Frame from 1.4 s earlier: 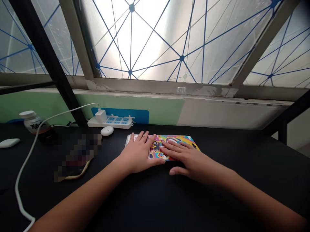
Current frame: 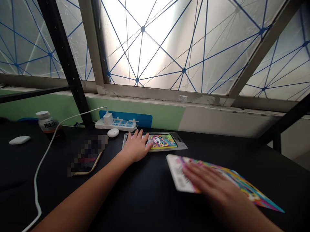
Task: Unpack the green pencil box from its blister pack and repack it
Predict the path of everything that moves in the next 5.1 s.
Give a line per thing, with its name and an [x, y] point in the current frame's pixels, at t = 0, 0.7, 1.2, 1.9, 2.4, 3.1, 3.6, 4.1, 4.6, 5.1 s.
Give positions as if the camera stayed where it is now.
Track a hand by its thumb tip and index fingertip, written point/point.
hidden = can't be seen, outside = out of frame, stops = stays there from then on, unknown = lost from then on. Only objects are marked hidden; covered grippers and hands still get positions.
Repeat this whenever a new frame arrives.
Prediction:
green pencil box with cartoon lid: [154, 142] [154, 142] [156, 142] [173, 146] [176, 207] [181, 188] [182, 184] [174, 189] [176, 199] [171, 178]
colorful printed backing card: [216, 180] [157, 164] [163, 168] stops
left hand: [153, 143]/[148, 134] [155, 145]/[152, 135] [156, 145]/[153, 134] [145, 147]/[147, 138] [142, 195]/[139, 163] [141, 186]/[135, 166] [138, 177]/[133, 159] [140, 186]/[131, 153] [137, 182]/[137, 160] unknown
right hand: [205, 185]/[183, 172] [158, 152]/[158, 156] [168, 149]/[168, 138] [184, 150]/[180, 142] [189, 202]/[183, 174] [199, 198]/[192, 175] [181, 174]/[177, 163] [162, 161]/[165, 162] [201, 226]/[193, 195] [201, 183]/[197, 168]

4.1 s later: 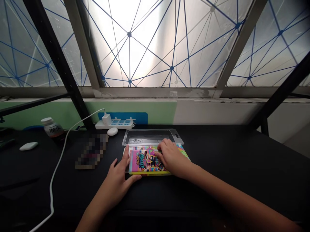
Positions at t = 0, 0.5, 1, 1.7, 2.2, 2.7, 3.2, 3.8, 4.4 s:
green pencil box with cartoon lid: [155, 162] [160, 167] [160, 161] [154, 129] [152, 138] [145, 138] [144, 139] [144, 144] hidden
colorful printed backing card: [155, 157] [155, 157] [155, 157] [155, 157] [154, 155] [165, 162] [169, 163] [183, 147] [199, 145]
clear plastic blister tray: [153, 137] [153, 137] [153, 137] [153, 137] [154, 137] [146, 137] [145, 138] [144, 142] hidden
left hand: [137, 172]/[128, 145] [134, 169]/[134, 152] unknown
right hand: [156, 151]/[159, 151] [187, 197]/[181, 174] [190, 165]/[187, 154] [174, 135]/[172, 127] [163, 162]/[157, 152] [167, 164]/[165, 157] [169, 152]/[176, 152] [179, 137]/[181, 140] [184, 137]/[189, 141]

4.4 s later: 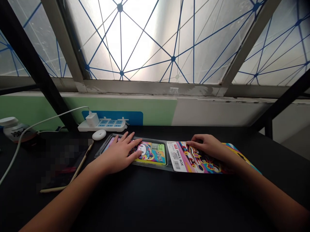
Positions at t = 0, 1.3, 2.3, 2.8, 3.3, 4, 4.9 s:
green pencil box with cartoon lid: hidden [151, 166] [145, 143] [148, 150] [153, 146] [150, 156] [134, 152]
colorful printed backing card: [209, 158] [194, 165] [148, 148] [150, 158] [156, 147] [152, 149] [173, 148]
clear plastic blister tray: hidden [149, 165] [150, 143] [150, 147] [154, 143] [151, 154] [133, 151]
right hand: [186, 143]/[191, 148] [174, 156]/[175, 150] [167, 149]/[166, 149] [159, 161]/[161, 157] [163, 148]/[165, 132] [161, 159]/[153, 149] [155, 163]/[153, 139]

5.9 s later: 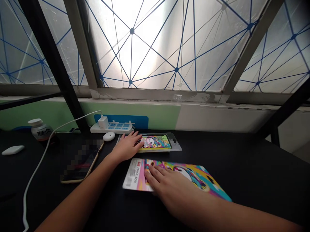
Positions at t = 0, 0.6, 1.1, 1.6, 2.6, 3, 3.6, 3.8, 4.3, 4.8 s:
green pencil box with cartoon lid: [149, 142] [150, 143] [152, 143] [153, 135] [158, 165] [164, 166] [163, 164] [161, 164] [156, 165] [155, 168]
colorful printed backing card: [173, 179] [161, 195] stops
left hand: [143, 142]/[142, 135] [146, 142]/[145, 136] [146, 140]/[144, 133] [141, 140]/[141, 129] [137, 174]/[135, 149] [140, 182]/[133, 145] [138, 164]/[135, 166] [137, 162]/[134, 156] [139, 185]/[134, 147] unknown
right hand: [155, 191]/[142, 173] [155, 147]/[157, 143] [161, 149]/[163, 138] [167, 141]/[165, 134] [187, 179]/[182, 163] [190, 152]/[190, 146] [187, 158]/[184, 152] [183, 157]/[182, 155] [155, 156]/[157, 156] [164, 177]/[163, 170]

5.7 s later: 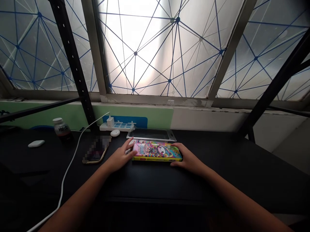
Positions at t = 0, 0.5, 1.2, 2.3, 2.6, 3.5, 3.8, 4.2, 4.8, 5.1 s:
green pencil box with cartoon lid: [156, 151] [153, 128] [150, 136] [146, 137] [145, 138] [143, 143] [143, 142] [143, 143] [148, 142] [148, 141]
colorful printed backing card: [154, 145] [154, 145] [154, 148] [166, 153] [171, 144] [175, 132] [180, 132] [182, 133] [177, 137] [174, 137]
clear plastic blister tray: [152, 135] [152, 135] [151, 135] [147, 136] [146, 136] [143, 139] [144, 138] [144, 140] [147, 140] [148, 139]
left hand: [136, 150]/[133, 138] [145, 130]/[139, 121] [146, 137]/[145, 132] [143, 135]/[141, 135] [143, 136]/[141, 136] [141, 142]/[141, 136] [141, 142]/[142, 135] [141, 141]/[141, 135] [153, 141]/[151, 136] [149, 135]/[148, 133]
right hand: [172, 161]/[171, 145] [162, 134]/[163, 127] [146, 157]/[145, 146] [167, 147]/[173, 149] [171, 141]/[175, 143] [169, 138]/[172, 142] [173, 136]/[176, 139] [175, 135]/[178, 137] [166, 135]/[168, 138] [164, 136]/[166, 139]

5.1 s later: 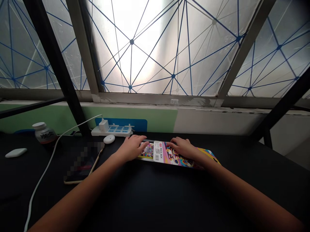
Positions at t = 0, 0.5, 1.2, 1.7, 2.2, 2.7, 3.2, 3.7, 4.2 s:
green pencil box with cartoon lid: [148, 151] [141, 150] [149, 152] [154, 153] [158, 150] [155, 148] [150, 150] [144, 153] [144, 153]
colorful printed backing card: [185, 155] [175, 155] [160, 154] [155, 155] [160, 154] [156, 144] [157, 153] [179, 154] [187, 154]
clear plastic blister tray: [148, 151] [141, 151] [149, 152] [154, 153] [159, 150] [155, 149] [149, 152] [144, 154] [143, 152]
left hand: [149, 144]/[148, 140] [139, 133]/[141, 132] [149, 149]/[145, 138] [157, 161]/[151, 152] [154, 160]/[153, 139] [151, 153]/[149, 142] [155, 166]/[151, 143] [153, 166]/[151, 141] [151, 155]/[148, 143]
right hand: [168, 143]/[169, 146] [156, 155]/[155, 142] [167, 148]/[171, 143] [167, 162]/[161, 160] [161, 155]/[163, 140] [163, 156]/[163, 146] [152, 174]/[150, 152] [176, 164]/[174, 154] [170, 161]/[159, 150]

